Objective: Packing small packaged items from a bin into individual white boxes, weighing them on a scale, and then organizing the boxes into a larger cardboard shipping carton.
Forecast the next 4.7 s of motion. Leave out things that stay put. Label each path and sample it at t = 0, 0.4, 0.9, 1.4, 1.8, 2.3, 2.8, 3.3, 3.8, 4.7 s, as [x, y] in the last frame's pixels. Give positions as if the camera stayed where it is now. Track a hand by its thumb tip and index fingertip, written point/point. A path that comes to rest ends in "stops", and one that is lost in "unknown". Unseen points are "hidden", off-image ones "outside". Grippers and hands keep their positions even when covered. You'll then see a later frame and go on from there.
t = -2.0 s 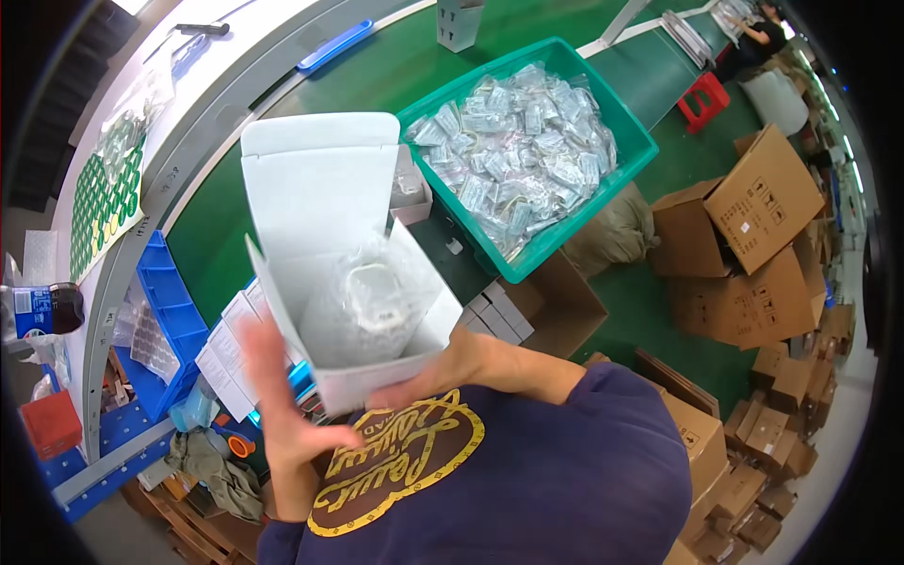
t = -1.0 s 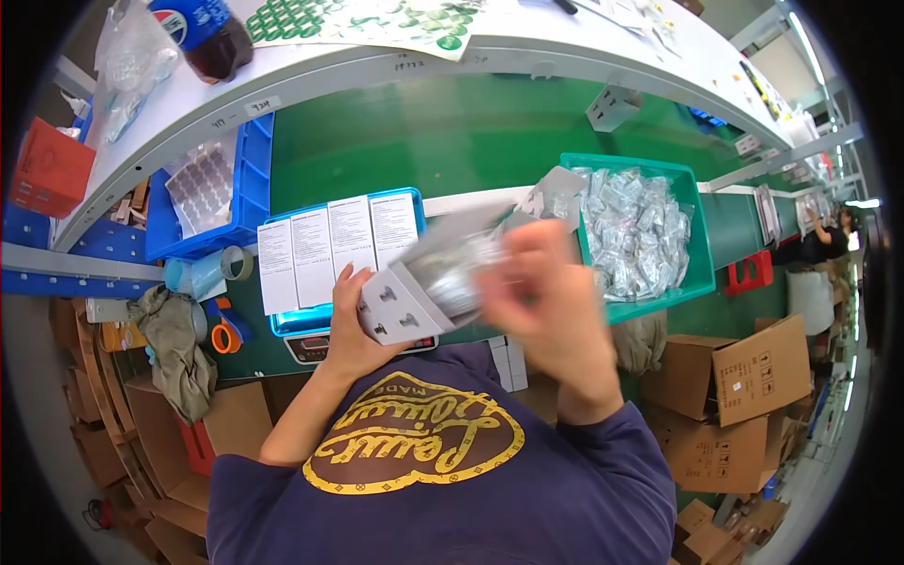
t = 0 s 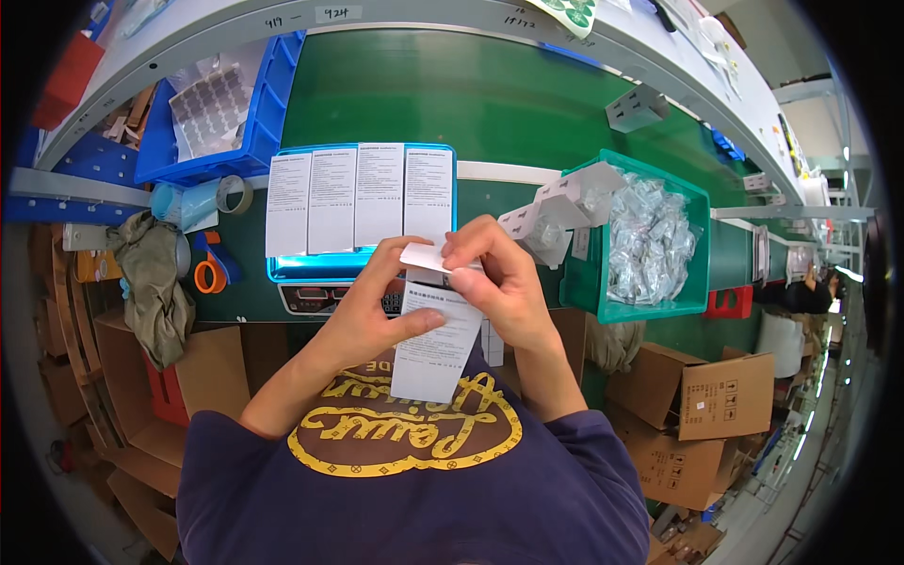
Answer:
white product box: [435, 325] [429, 324] [416, 337] [385, 329] [314, 191] [328, 183] stops
white product box: [534, 233] [534, 233] [534, 233] [534, 233] [534, 233] [534, 239] [546, 249] [482, 272] [454, 354] [491, 314]
left hand: [440, 323]/[434, 258] [433, 329]/[385, 222] [417, 339]/[401, 248] [377, 311]/[362, 240] [306, 144]/[311, 127] [525, 270]/[519, 209] [542, 291]/[515, 220] [497, 309]/[461, 231] [473, 358]/[461, 297] [495, 300]/[491, 233]
right hand: [453, 290]/[453, 262] [446, 277]/[421, 257] [449, 292]/[418, 273] [384, 291]/[381, 257] [624, 261]/[637, 252] [606, 252]/[615, 254] [606, 254]/[643, 257] [511, 301]/[499, 275] [522, 339]/[498, 291] [524, 278]/[508, 264]

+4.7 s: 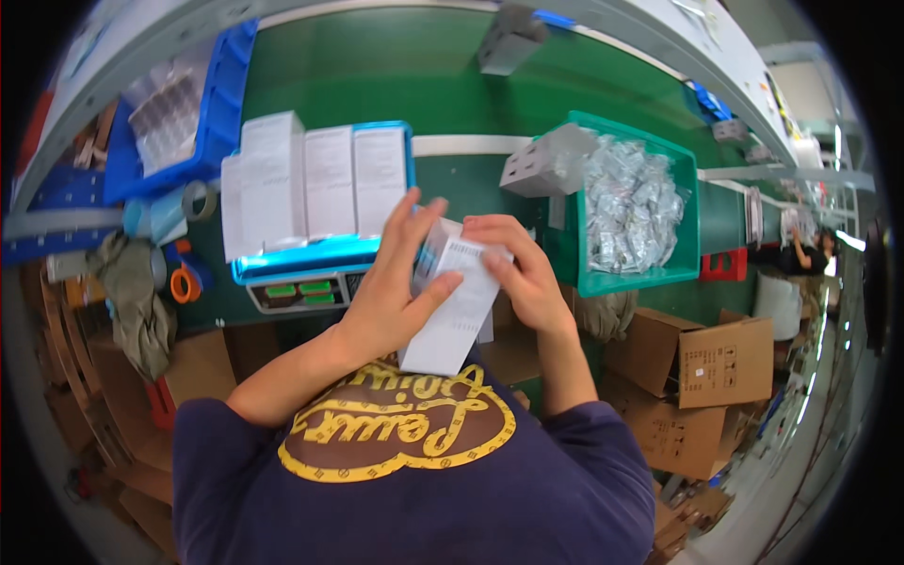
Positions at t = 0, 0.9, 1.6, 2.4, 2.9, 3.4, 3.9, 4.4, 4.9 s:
white product box: [452, 299] [497, 212] stops
white product box: [511, 40] [511, 99] [444, 233] [450, 280] [443, 278] [446, 305] [492, 312] [485, 301] [510, 243]
small clear plastic packet: hidden hidden [602, 231] [513, 257] [442, 264] hidden hidden hidden hidden
left hand: [456, 283]/[444, 210] [522, 82]/[496, 72] [445, 307]/[416, 228] [450, 315]/[420, 235] [444, 326]/[414, 223] [437, 316]/[445, 243] [478, 319]/[489, 260] [486, 307]/[469, 202] [462, 200]/[471, 178]
right hand: [487, 257]/[469, 242] [604, 241]/[613, 235] [589, 236]/[604, 228] [560, 241]/[558, 218] [473, 295]/[453, 276] [457, 302]/[468, 261] [521, 260]/[497, 251] [498, 281]/[480, 241] [518, 195]/[514, 193]

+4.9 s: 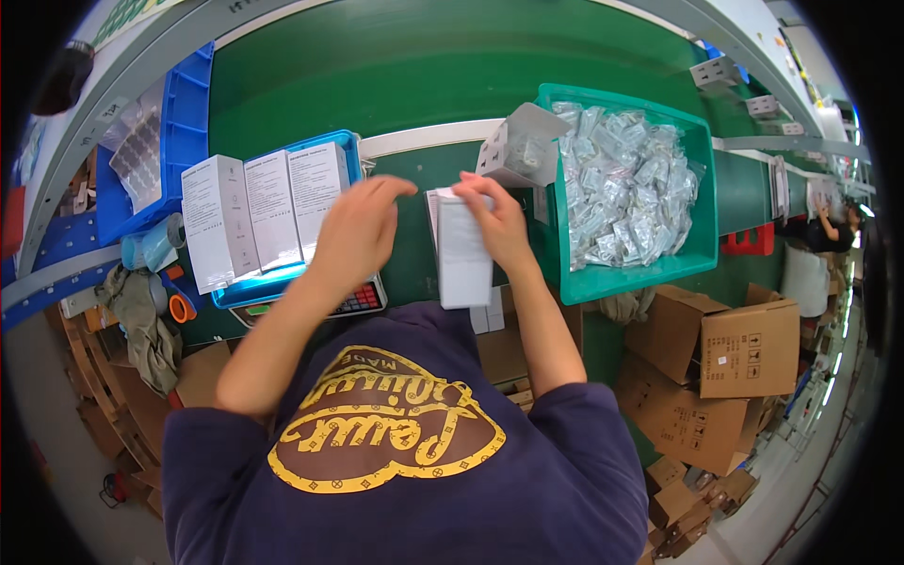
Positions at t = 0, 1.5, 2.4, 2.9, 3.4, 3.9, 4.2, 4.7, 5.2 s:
white product box: [465, 250] [453, 226] stops
white product box: [518, 150] [518, 150] [505, 153] [512, 147] [445, 245] [385, 343] [389, 349] [424, 333] [466, 226]
small clear plastic packet: hidden [515, 262] [531, 161] [516, 162] hidden hidden hidden hidden hidden
left hand: [397, 213]/[404, 186] [518, 256]/[510, 234] [486, 187]/[478, 122] [505, 181]/[495, 123] [411, 304]/[357, 171] [365, 328]/[361, 286] [373, 344]/[340, 256] [408, 318]/[387, 241] [193, 251]/[172, 233]
right hand: [470, 193]/[467, 190] [518, 267]/[551, 195] [537, 172]/[543, 162] [523, 182]/[525, 159] [427, 340]/[499, 214] [375, 304]/[375, 273] [390, 330]/[367, 286] [433, 311]/[413, 271] [466, 161]/[473, 139]

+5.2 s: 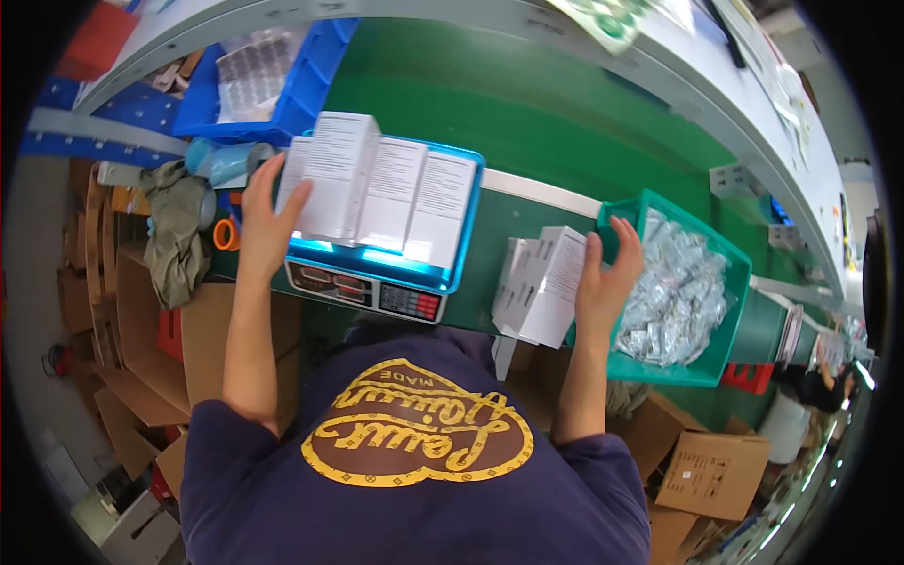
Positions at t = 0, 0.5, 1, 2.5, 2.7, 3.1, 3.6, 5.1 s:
white product box: [339, 177] [247, 176] [288, 177] [537, 339] [540, 338] [536, 321] [519, 310] hidden
row of four white boxes: [391, 194] [370, 193] [401, 196] [562, 379] [555, 381] [541, 370] [515, 347] [543, 409]
left hand: [306, 186]/[288, 157] [243, 183]/[234, 144] [284, 183]/[289, 172] [532, 320]/[525, 320] [527, 313]/[521, 312] [539, 310]/[527, 299] [530, 309]/[527, 298] [488, 383]/[484, 379]
right hand: [590, 237]/[599, 221] [379, 200]/[407, 156] [452, 196]/[487, 201] [588, 418]/[591, 416] [579, 421]/[585, 420] [547, 408]/[548, 410] [504, 373]/[512, 375] [467, 387]/[461, 379]

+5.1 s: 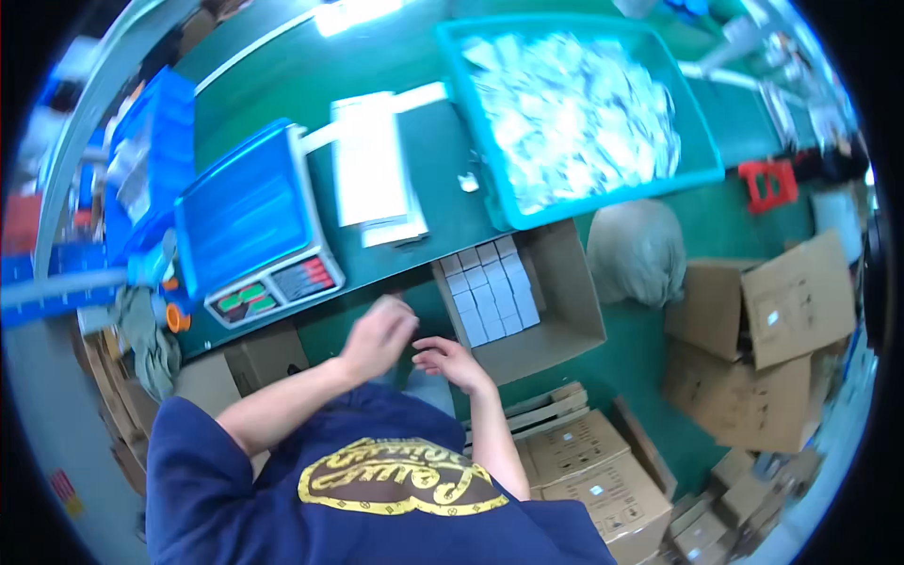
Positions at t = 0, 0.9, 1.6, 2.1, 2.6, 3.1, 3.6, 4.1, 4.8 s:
white product box: [400, 229] [400, 229] [372, 183] [234, 194] stops
white product box: [393, 209] [317, 169] [207, 216] stops
white product box: [367, 158] [191, 242] [194, 237] [190, 227] [183, 228] stops
white product box: hidden outside outside outside [400, 5] [305, 24] [137, 137] [162, 266] [153, 252]
small clear plastic packet: hidden hidden hidden hidden [538, 166] [454, 58] [204, 169] hidden hidden
left hand: [413, 318]/[409, 317] [193, 249]/[185, 245] [180, 209]/[182, 199] [196, 164]/[182, 151] [411, 14]/[390, 2] [340, 100]/[310, 51] [235, 193]/[183, 131] [215, 277]/[212, 227] [222, 266]/[192, 196]
right hand: [429, 344]/[421, 339] [295, 215]/[336, 149] [354, 193]/[395, 126] [359, 117]/[374, 90] [542, 183]/[555, 154] [459, 67]/[502, 47] [184, 190]/[157, 114] [215, 265]/[208, 213] [184, 203]/[197, 193]

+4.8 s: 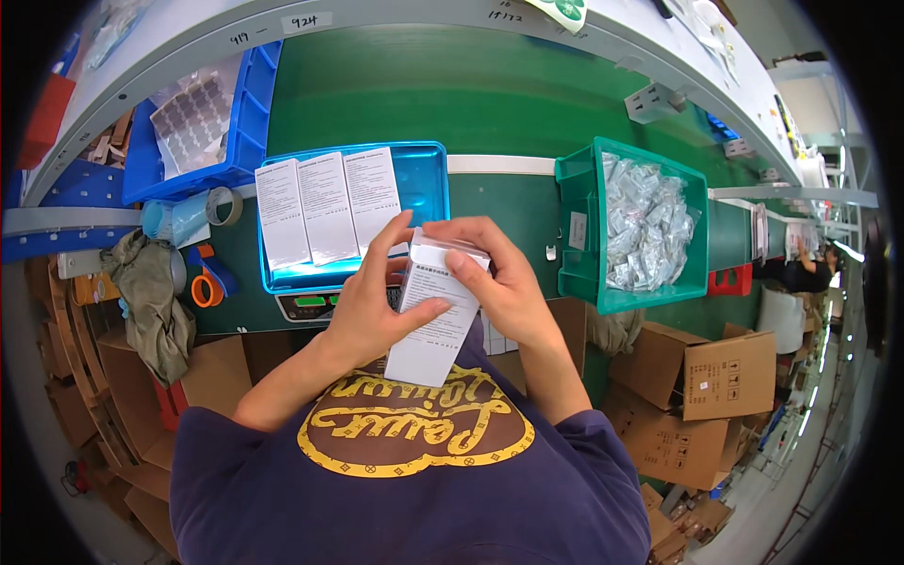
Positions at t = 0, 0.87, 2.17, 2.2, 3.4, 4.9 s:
white product box: [435, 311] [428, 200] hidden hidden hidden [408, 201]
white product box: [653, 103] [653, 103] [684, 121] [684, 121] [382, 300] [393, 337]
small clear plastic packet: hidden hidden [632, 267] [635, 270] [346, 307] hidden
left hand: [445, 314]/[403, 219] [319, 216]/[299, 173] [615, 93]/[606, 83] [608, 90]/[601, 82] [385, 362]/[327, 260] [404, 296]/[381, 236]
right hand: [459, 257]/[438, 233] [439, 143]/[427, 142] [630, 278]/[644, 266] [631, 277]/[645, 267] [386, 383]/[445, 306] [426, 267]/[422, 241]

